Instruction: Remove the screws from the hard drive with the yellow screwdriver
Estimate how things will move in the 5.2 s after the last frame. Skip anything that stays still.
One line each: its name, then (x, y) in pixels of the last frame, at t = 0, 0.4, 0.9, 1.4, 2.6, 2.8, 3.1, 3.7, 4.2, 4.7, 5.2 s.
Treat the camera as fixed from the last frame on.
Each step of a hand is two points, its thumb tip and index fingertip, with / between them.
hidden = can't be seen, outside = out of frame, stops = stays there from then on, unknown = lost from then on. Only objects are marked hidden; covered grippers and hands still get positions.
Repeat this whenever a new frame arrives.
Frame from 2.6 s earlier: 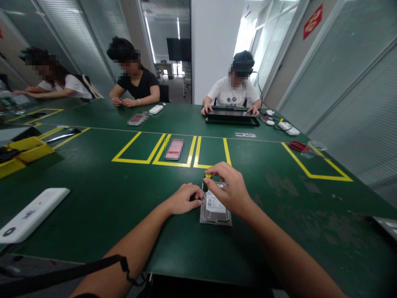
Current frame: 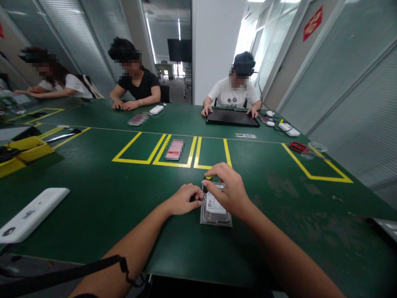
yellow and black screwdriver: (206, 185) (205, 184) (205, 184) (205, 184) (205, 184) (205, 184) (205, 184) (206, 184) (206, 184) (206, 181) (233, 170)
right hand: (206, 181)/(206, 178) (206, 182)/(205, 177) (207, 182)/(205, 178) (209, 182)/(205, 178) (209, 181)/(205, 179) (208, 181)/(205, 179) (209, 181)/(206, 179) (206, 182)/(206, 180) (206, 182)/(205, 177) (206, 187)/(205, 179) (230, 175)/(231, 168)

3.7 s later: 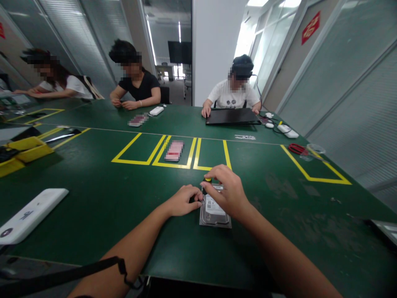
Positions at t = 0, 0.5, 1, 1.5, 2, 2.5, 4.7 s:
yellow and black screwdriver: (205, 185) (206, 185) (206, 183) (233, 171) (243, 192) (241, 188) (244, 193)
left hand: (201, 204)/(199, 201) (201, 201)/(199, 201) (201, 201)/(199, 201) (197, 203)/(200, 200) (195, 198)/(199, 197) (202, 200)/(208, 199) unknown
right hand: (206, 183)/(206, 181) (205, 183)/(205, 178) (205, 188)/(204, 181) (229, 176)/(230, 170) (249, 196)/(239, 190) (248, 199)/(238, 193) (328, 205)/(326, 209)

